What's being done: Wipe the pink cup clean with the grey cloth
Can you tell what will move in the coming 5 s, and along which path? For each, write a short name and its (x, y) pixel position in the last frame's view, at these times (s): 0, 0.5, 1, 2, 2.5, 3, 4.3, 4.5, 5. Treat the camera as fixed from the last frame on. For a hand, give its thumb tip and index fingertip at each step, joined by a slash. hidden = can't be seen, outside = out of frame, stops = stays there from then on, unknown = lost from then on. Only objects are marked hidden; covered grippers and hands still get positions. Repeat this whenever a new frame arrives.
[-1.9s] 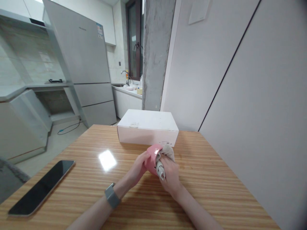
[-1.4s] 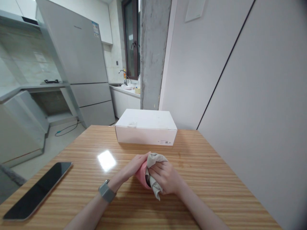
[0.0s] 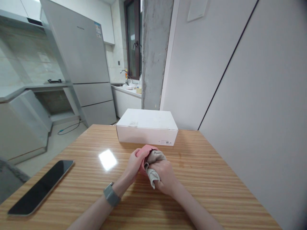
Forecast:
pink faceted cup: (148, 161) (146, 162) (146, 164) (145, 153) (150, 159) (153, 166) (155, 162) (150, 153) (155, 167)
grey cloth: (154, 164) (156, 162) (156, 164) (157, 160) (170, 147) (162, 152) (165, 152) (162, 155) (163, 155)
right hand: (150, 176)/(150, 178) (150, 172)/(145, 167) (149, 175)/(146, 163) (160, 155)/(156, 158) (175, 143)/(169, 141) (161, 151)/(158, 150) (162, 151)/(159, 148) (161, 159)/(160, 151) (162, 153)/(159, 149)

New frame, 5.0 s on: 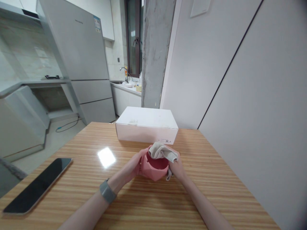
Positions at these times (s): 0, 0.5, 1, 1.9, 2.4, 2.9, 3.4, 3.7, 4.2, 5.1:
pink faceted cup: (154, 165) (152, 154) (154, 169) (156, 167) (153, 157) (156, 168) (155, 161) (154, 166) (154, 162) (153, 155)
right hand: (162, 152)/(159, 148) (162, 155)/(161, 149) (162, 154)/(157, 152) (164, 153)/(159, 150) (165, 155)/(161, 150) (166, 151)/(160, 147) (166, 154)/(163, 150) (165, 153)/(160, 147) (166, 157)/(164, 153) (168, 150)/(165, 147)

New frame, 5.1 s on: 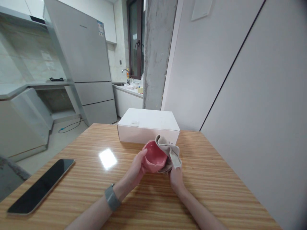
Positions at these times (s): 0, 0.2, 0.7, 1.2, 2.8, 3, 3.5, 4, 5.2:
pink faceted cup: (154, 157) (156, 156) (157, 162) (155, 156) (156, 153) (156, 153) (160, 161) (158, 163) (154, 153)
grey cloth: (169, 152) (171, 158) (162, 175) (164, 173) (161, 175) (163, 172) (170, 162) (172, 162) (167, 167)
left hand: (148, 149)/(153, 145) (145, 147)/(148, 140) (153, 158)/(151, 142) (160, 172)/(145, 138) (161, 167)/(150, 141) (159, 164)/(151, 142) (163, 173)/(159, 146) (161, 175)/(150, 141) (159, 167)/(145, 138)
right hand: (169, 153)/(167, 150) (168, 150)/(162, 149) (162, 154)/(155, 152) (163, 154)/(155, 154) (162, 157)/(157, 155) (165, 153)/(158, 151) (172, 149)/(165, 148) (169, 150)/(162, 149) (169, 149)/(160, 147)

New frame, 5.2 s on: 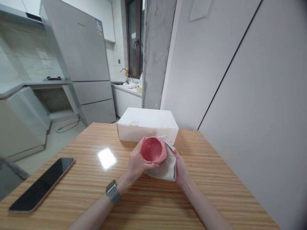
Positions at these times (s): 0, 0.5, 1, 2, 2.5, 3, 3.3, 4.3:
pink faceted cup: (153, 151) (153, 153) (179, 157) (194, 157) stops
grey cloth: (166, 164) (188, 172) (208, 193) (214, 198) (217, 201) stops
left hand: (158, 164)/(144, 137) (156, 161)/(146, 141) (182, 166)/(173, 144) (198, 163)/(183, 143) (148, 185)/(146, 193) (142, 193)/(142, 199) stops
right hand: (168, 147)/(159, 145) (198, 154)/(184, 156) (209, 173)/(204, 175) unknown

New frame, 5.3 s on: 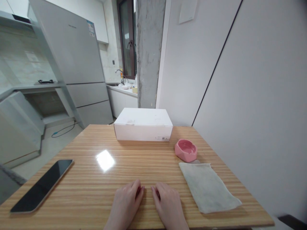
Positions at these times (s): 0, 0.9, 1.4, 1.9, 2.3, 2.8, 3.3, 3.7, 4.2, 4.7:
pink faceted cup: (186, 151) (186, 151) (186, 151) (186, 151) (186, 151) (186, 151) (187, 150) (146, 146) (114, 144) (115, 145)
left hand: (141, 187)/(140, 193) (141, 185)/(140, 191) (141, 185)/(140, 191) (141, 185)/(140, 191) (141, 185)/(140, 192) (165, 172)/(164, 167) (193, 158)/(188, 143) (148, 148)/(137, 135) (118, 148)/(104, 137) (118, 148)/(106, 137)

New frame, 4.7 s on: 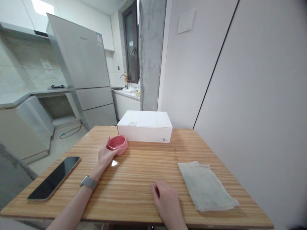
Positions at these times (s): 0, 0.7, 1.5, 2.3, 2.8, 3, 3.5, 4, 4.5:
grey cloth: (205, 187) (205, 186) (135, 185) (96, 187) (92, 187) stops
left hand: (121, 147)/(109, 138) (126, 150)/(124, 143) (127, 180)/(128, 171) (90, 179)/(91, 169) (144, 186)/(146, 192) stops
right hand: (154, 184)/(155, 195) (190, 199)/(196, 193) (164, 211)/(159, 202) (175, 197)/(173, 193) (154, 182)/(155, 192) stops

